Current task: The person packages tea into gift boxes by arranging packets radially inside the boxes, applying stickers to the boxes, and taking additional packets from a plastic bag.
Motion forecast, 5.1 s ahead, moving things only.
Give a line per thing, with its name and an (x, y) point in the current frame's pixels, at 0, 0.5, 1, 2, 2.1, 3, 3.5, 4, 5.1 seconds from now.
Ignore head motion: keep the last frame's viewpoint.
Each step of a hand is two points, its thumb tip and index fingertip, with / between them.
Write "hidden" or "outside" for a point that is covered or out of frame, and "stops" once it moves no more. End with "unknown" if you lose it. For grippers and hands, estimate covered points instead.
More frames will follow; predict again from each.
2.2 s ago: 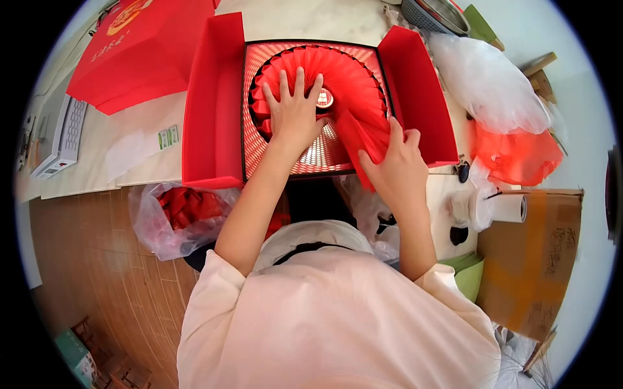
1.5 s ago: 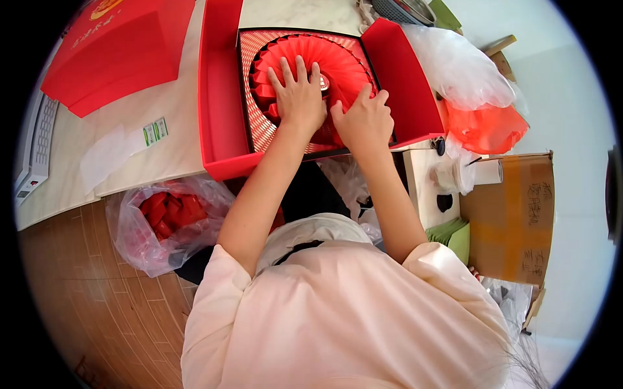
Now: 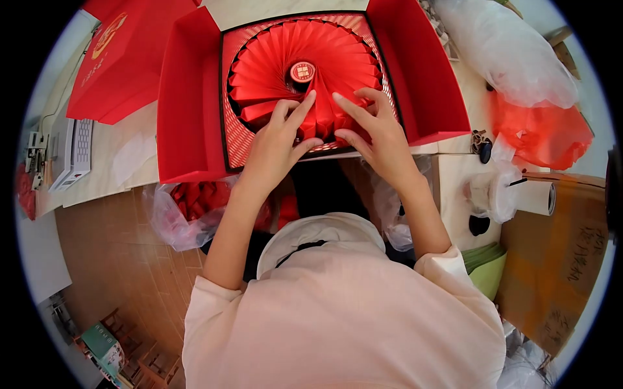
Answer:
left hand: (320, 145)/(316, 96) (324, 147)/(317, 102) (331, 151)/(320, 98) (344, 99)/(346, 72) (345, 104)/(348, 74) (314, 75)/(308, 46) (310, 109)/(296, 68) (289, 98)/(275, 58) (271, 100)/(248, 59)
right hand: (339, 136)/(341, 96) (338, 138)/(338, 98) (351, 112)/(337, 87) (360, 129)/(364, 122) (371, 124)/(370, 110) (321, 62)/(337, 36) (310, 66)/(314, 45) (307, 78)/(308, 51) (311, 82)/(298, 55)

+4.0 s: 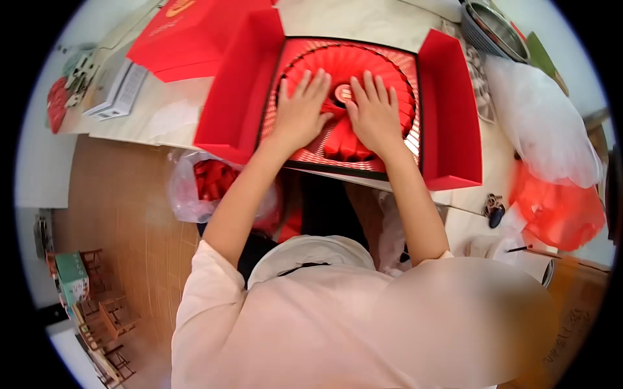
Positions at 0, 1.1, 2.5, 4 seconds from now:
left hand: (329, 115)/(327, 76) (313, 113)/(304, 70) (188, 204)/(191, 205) (201, 240)/(215, 232)
right hand: (349, 103)/(357, 79) (352, 107)/(347, 80) (215, 166)/(211, 160) (213, 208)/(213, 203)

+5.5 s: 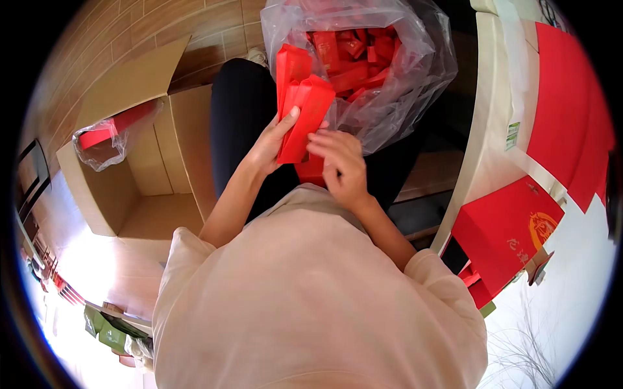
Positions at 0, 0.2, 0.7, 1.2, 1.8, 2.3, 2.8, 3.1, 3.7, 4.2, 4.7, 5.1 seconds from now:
bunch of red tea packets: (301, 105) (314, 107) (315, 118) (345, 152) (364, 159) (320, 121) (293, 100) (295, 98) (404, 221) (487, 330) (490, 291) (481, 279)
left hand: (292, 105)/(312, 104) (306, 117)/(319, 110) (306, 133)/(325, 129) (304, 155)/(330, 160) (353, 190)/(335, 134) (331, 129)/(305, 92) (305, 104)/(282, 84) (290, 90)/(305, 87) (391, 241)/(411, 186) (455, 328)/(499, 317) (476, 283)/(508, 277) (458, 289)/(500, 267)
right hand: (323, 162)/(313, 142) (331, 113)/(352, 87) (342, 128)/(350, 117) (378, 146)/(374, 117) (389, 160)/(379, 106) (344, 110)/(356, 88) (328, 44)/(347, 35) (341, 59)/(349, 53) (387, 271)/(440, 244) (472, 329)/(508, 331) (471, 302)/(511, 284) (468, 288)/(511, 278)

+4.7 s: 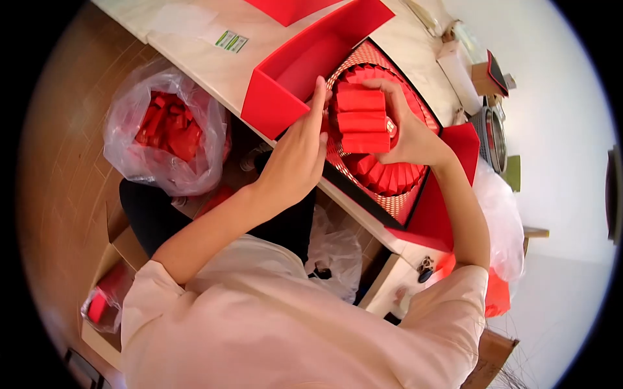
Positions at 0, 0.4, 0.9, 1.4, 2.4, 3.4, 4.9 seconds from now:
bunch of red tea packets: (362, 119) (355, 129) (353, 134) (346, 129) (340, 131) hidden hidden
left hand: (324, 134)/(319, 79) (357, 168)/(339, 93) (345, 173)/(339, 104) (342, 174)/(334, 104) (341, 173)/(334, 105) (379, 145)/(379, 100) outside
right hand: (374, 157)/(366, 80) (379, 155)/(382, 82) (346, 149)/(346, 117) (353, 145)/(352, 130) (340, 150)/(340, 131) (377, 109)/(390, 87) (504, 250)/(509, 241)

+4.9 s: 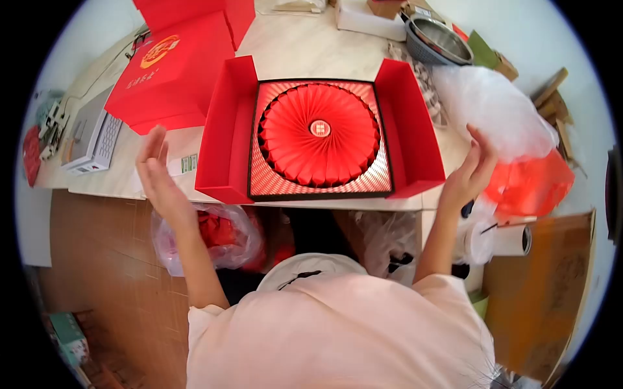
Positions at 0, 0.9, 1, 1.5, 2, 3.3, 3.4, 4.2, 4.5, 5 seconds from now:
red tea gift box with gold logo: (319, 136) (320, 138) (318, 138) (298, 205) (292, 29) (124, 77) (133, 81) (136, 78) stops
left hand: (149, 157)/(152, 131) (245, 156)/(247, 146) (253, 169)/(253, 156) (235, 265)/(232, 241) (224, 324)/(129, 207) (220, 255)/(219, 247) (217, 253)/(217, 245) (235, 245)/(234, 238) (243, 245)/(242, 237) (243, 255)/(240, 245)
right hand: (477, 145)/(478, 131) (403, 151)/(399, 144) (395, 161)/(385, 157) (372, 242)/(361, 234) (354, 164)/(325, 133) (170, 29)/(176, 37) (181, 28)/(185, 40) (242, 81)/(248, 73) (239, 82)/(244, 74) (235, 84)/(240, 79)

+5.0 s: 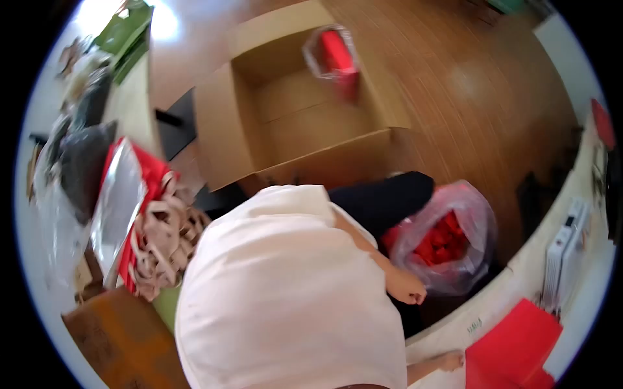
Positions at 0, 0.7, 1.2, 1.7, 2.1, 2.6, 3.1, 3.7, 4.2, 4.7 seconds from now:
red gift box in clear plastic wrap: (339, 58) (339, 58) (339, 58) (339, 58) (339, 58) (339, 58) (339, 58) (339, 58) (339, 58) (369, 71)
left hand: (412, 304)/(417, 304) (388, 327)/(388, 330) (413, 307)/(414, 310) (441, 285)/(442, 288) (462, 294)/(466, 296) (411, 355)/(410, 357) (413, 351)/(411, 353) (449, 236)/(452, 237) (357, 85)/(350, 84) (370, 77)/(344, 63)
right hand: (464, 355)/(462, 358) (443, 340)/(450, 347) (476, 314)/(479, 326) (481, 297)/(484, 306) (440, 382)/outside outside outside (440, 375)/(445, 373) (414, 245)/(417, 241) (411, 272)/(409, 272)

